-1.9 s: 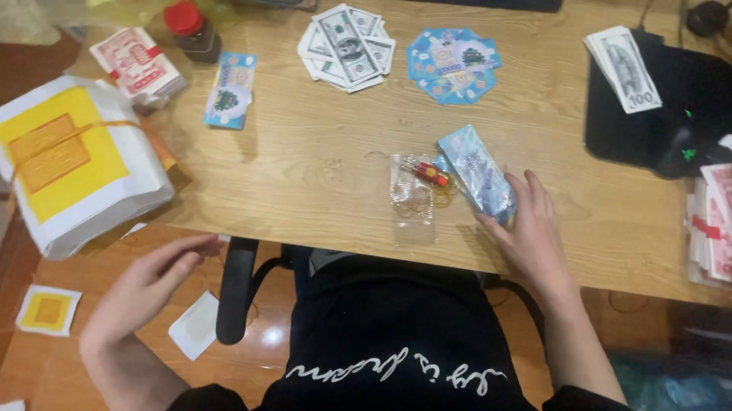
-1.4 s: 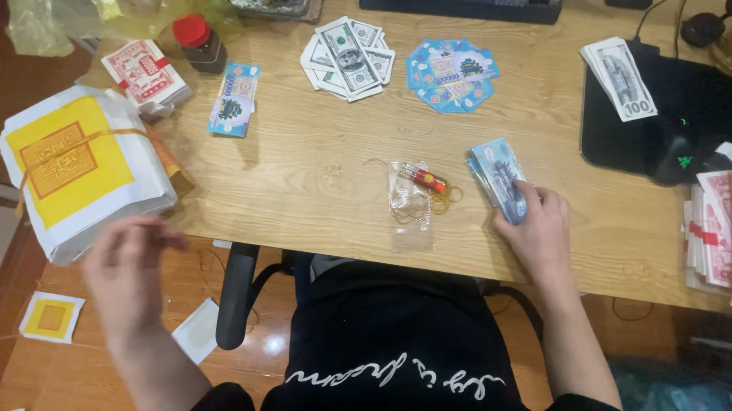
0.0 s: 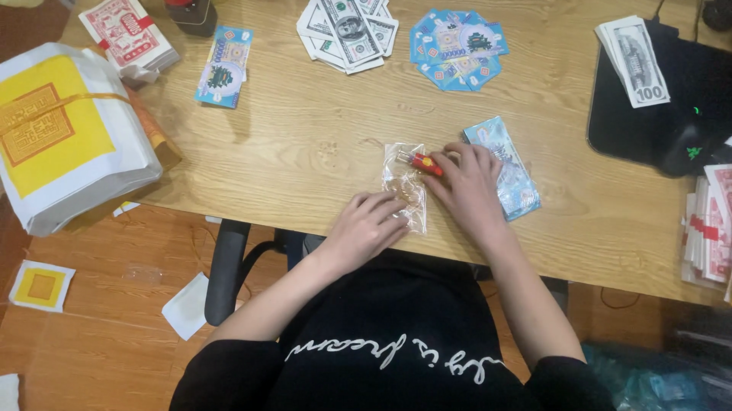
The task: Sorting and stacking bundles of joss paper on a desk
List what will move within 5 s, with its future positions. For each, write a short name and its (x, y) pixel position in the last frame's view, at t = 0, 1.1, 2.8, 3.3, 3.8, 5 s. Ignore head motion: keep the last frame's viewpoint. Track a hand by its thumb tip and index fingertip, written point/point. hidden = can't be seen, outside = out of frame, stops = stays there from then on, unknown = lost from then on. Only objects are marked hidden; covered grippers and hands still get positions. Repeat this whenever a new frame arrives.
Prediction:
clear plastic wrapper: (405, 187) (145, 268) hidden hidden hidden hidden
small red lighter: (423, 163) (412, 173) (422, 175) (422, 175) hidden hidden
ribbon-tied bundle of white and yellow joss paper: (66, 132) hidden hidden (191, 130) (392, 144) (403, 164)
yellow cover sheet with orange seal: (43, 123) hidden hidden (187, 123) (380, 134) (395, 152)
left hand: (408, 228)/(407, 222) (166, 268)/(158, 261) unknown
right hand: (422, 180)/(432, 159) (424, 182)/(422, 164) (462, 177)/(456, 165) (449, 179)/(443, 168) (496, 179)/(467, 152) (477, 194)/(482, 165)

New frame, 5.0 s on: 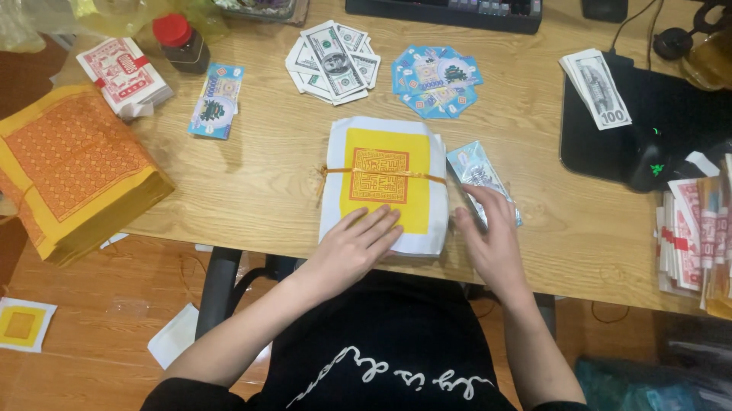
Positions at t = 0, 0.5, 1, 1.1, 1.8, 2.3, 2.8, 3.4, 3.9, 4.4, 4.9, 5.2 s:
plastic-wrapped pack of blue notes: (480, 178) (480, 178) (480, 178) (480, 178) (480, 178) (480, 178) (480, 178) (489, 186) (489, 193) stops
ribbon-tied bundle of white and yellow joss paper: (384, 186) (384, 186) (384, 186) (384, 186) (384, 186) (384, 186) (403, 192) (392, 187) stops
yellow cover sheet with orange seal: (381, 176) (383, 178) (383, 188) (383, 202) (124, 296) (132, 238) stops
thin stack of white and yellow joss sheets: hidden hidden hidden hidden (398, 190) (398, 190) (409, 192) (416, 190) (413, 190) (407, 227) (417, 273) (471, 204)
left hand: (395, 251)/(402, 228) (393, 250)/(398, 228) (398, 255)/(399, 250) (402, 270)/(403, 264) (80, 336)/(88, 331) (201, 283)/(220, 285) (347, 193)/(346, 168) (362, 229)/(360, 194) (344, 198)/(379, 202) (375, 225)/(378, 213) (377, 257)/(387, 224) (405, 211)/(400, 159)
right hand: (458, 213)/(462, 185) (446, 231)/(438, 224) (443, 237)/(438, 212) (445, 235)/(439, 210) (460, 230)/(457, 208) (471, 212)/(467, 197) (465, 204)/(458, 189) (477, 218)/(496, 191) (415, 271)/(428, 214) (426, 286)/(414, 273) (485, 263)/(465, 247) (497, 215)/(499, 192)

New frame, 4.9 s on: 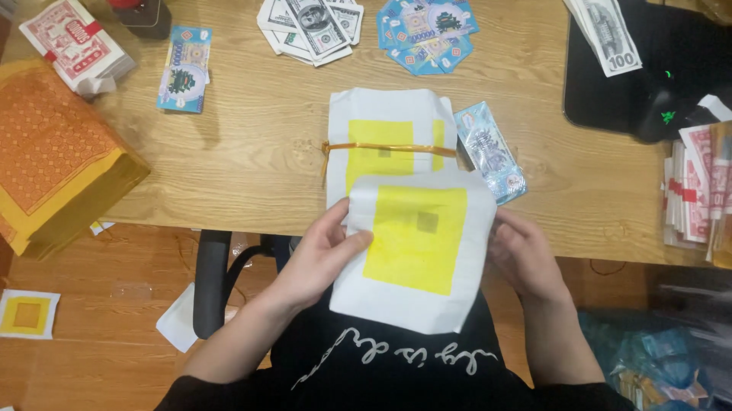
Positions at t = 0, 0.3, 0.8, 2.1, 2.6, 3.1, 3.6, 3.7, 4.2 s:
thin stack of white and yellow joss sheets: (414, 245) (469, 167) (460, 180) (453, 180) (432, 160) (255, 159) (236, 209) stops
thin stack of white and yellow joss sheets: hidden hidden hidden hidden (462, 177) (422, 176) (291, 196) (253, 167) (243, 149)
left hand: (371, 231)/(379, 195) (398, 180)/(388, 123) (469, 208)/(462, 141) (452, 204)/(453, 145) (421, 180)/(425, 130) (207, 135)/(222, 121) (255, 158)/(269, 144) (209, 136)/(220, 123) (187, 181)/(191, 172)
right hand: (486, 229)/(464, 213) (498, 177)/(500, 152) (479, 178)/(475, 145) (472, 189)/(469, 148) (438, 186)/(441, 178) (457, 160)/(455, 130) (335, 166)/(312, 144) (329, 157)/(312, 134) (309, 167)/(296, 169)

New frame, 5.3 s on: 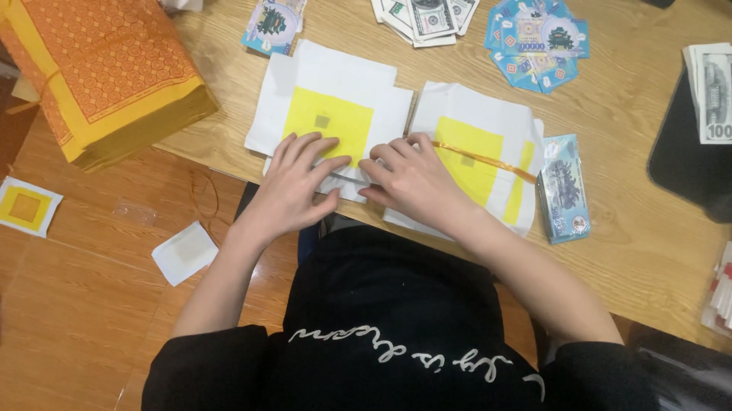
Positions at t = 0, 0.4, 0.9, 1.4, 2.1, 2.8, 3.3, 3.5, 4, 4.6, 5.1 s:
thin stack of white and yellow joss sheets: hidden hidden hidden (478, 177) (527, 266) (524, 187) (551, 207) (544, 205) (541, 206) (534, 206) (533, 204)
left hand: (338, 190)/(347, 160) (359, 144)/(345, 105) (433, 190)/(438, 162) (467, 221)/(469, 212) (436, 301)/(493, 233) (544, 222)/(544, 171) (570, 235)/(561, 154) (568, 228)/(557, 159) (575, 229)/(551, 153) (570, 228)/(547, 155) (562, 229)/(538, 157)
right hand: (368, 188)/(367, 168) (419, 178)/(416, 159) (587, 199)/(572, 188) (541, 227)/(528, 213) (546, 255)/(559, 233) (503, 253)/(570, 153) (525, 266)/(584, 162) (529, 261)/(578, 166) (526, 257)/(570, 161) (536, 252)/(560, 163) (550, 252)/(546, 171)

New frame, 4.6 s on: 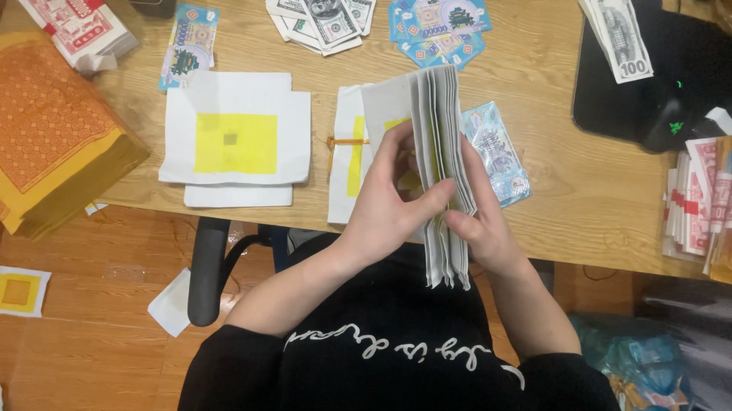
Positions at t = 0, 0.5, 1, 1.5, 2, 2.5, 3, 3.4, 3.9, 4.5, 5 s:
thin stack of white and yellow joss sheets: (429, 171) (429, 170) (422, 170) (284, 137) (239, 138) (243, 139) (236, 135) (234, 136) (245, 197) stops
thin stack of white and yellow joss sheets: hidden hidden (456, 172) (496, 165) (510, 167) (509, 172) (510, 175) (505, 175) (376, 80) (239, 125) (239, 126)
left hand: (455, 183)/(430, 121) (452, 186)/(426, 125) (450, 188)/(428, 130) (245, 135)/(236, 79) (268, 124)/(264, 96) (291, 145)/(272, 124) (265, 131)/(255, 121) (293, 138)/(268, 123) (180, 68)/(282, 99) (184, 131)/(190, 127) (278, 171)/(263, 137)
right hand: (440, 214)/(453, 127) (451, 210)/(445, 137) (448, 197)/(452, 133) (529, 185)/(503, 144) (539, 192)/(523, 138) (535, 195)/(518, 147) (540, 196)/(517, 151) (533, 195)/(516, 148) (378, 154)/(355, 94) (274, 181)/(253, 128) (466, 158)/(455, 137)

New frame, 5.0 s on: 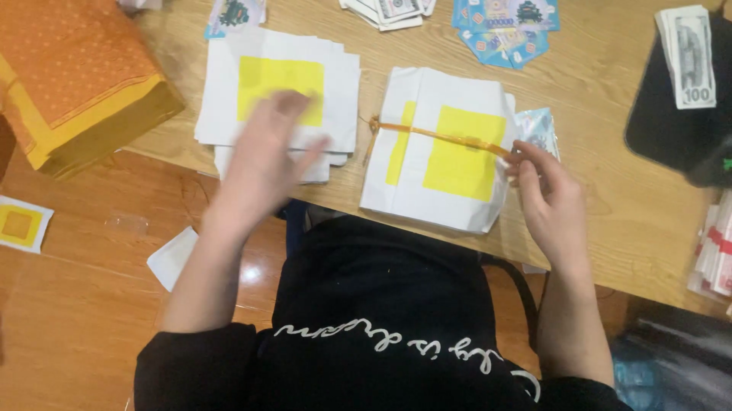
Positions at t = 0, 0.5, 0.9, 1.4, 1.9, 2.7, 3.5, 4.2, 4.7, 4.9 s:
ribbon-tied bundle of white and yellow joss paper: (438, 150) (494, 153) (548, 161) (589, 164) stops
thin stack of white and yellow joss sheets: (457, 152) (469, 152) (507, 163) (508, 163) (503, 199) (520, 217) (519, 211) stops
left hand: (324, 149)/(315, 111) (416, 183)/(404, 139) (444, 203)/(448, 171) (441, 168)/(442, 142) (461, 190)/(476, 188) (464, 205)/(467, 143) (528, 214)/(535, 153) (521, 229)/(532, 157) stops
right hand: (521, 165)/(511, 142) (512, 193)/(515, 165) (542, 206)/(545, 183) (534, 205)/(549, 185) (507, 266)/(501, 257) (552, 226)/(552, 201) (513, 222)/(525, 190) (518, 221)/(523, 195) stops

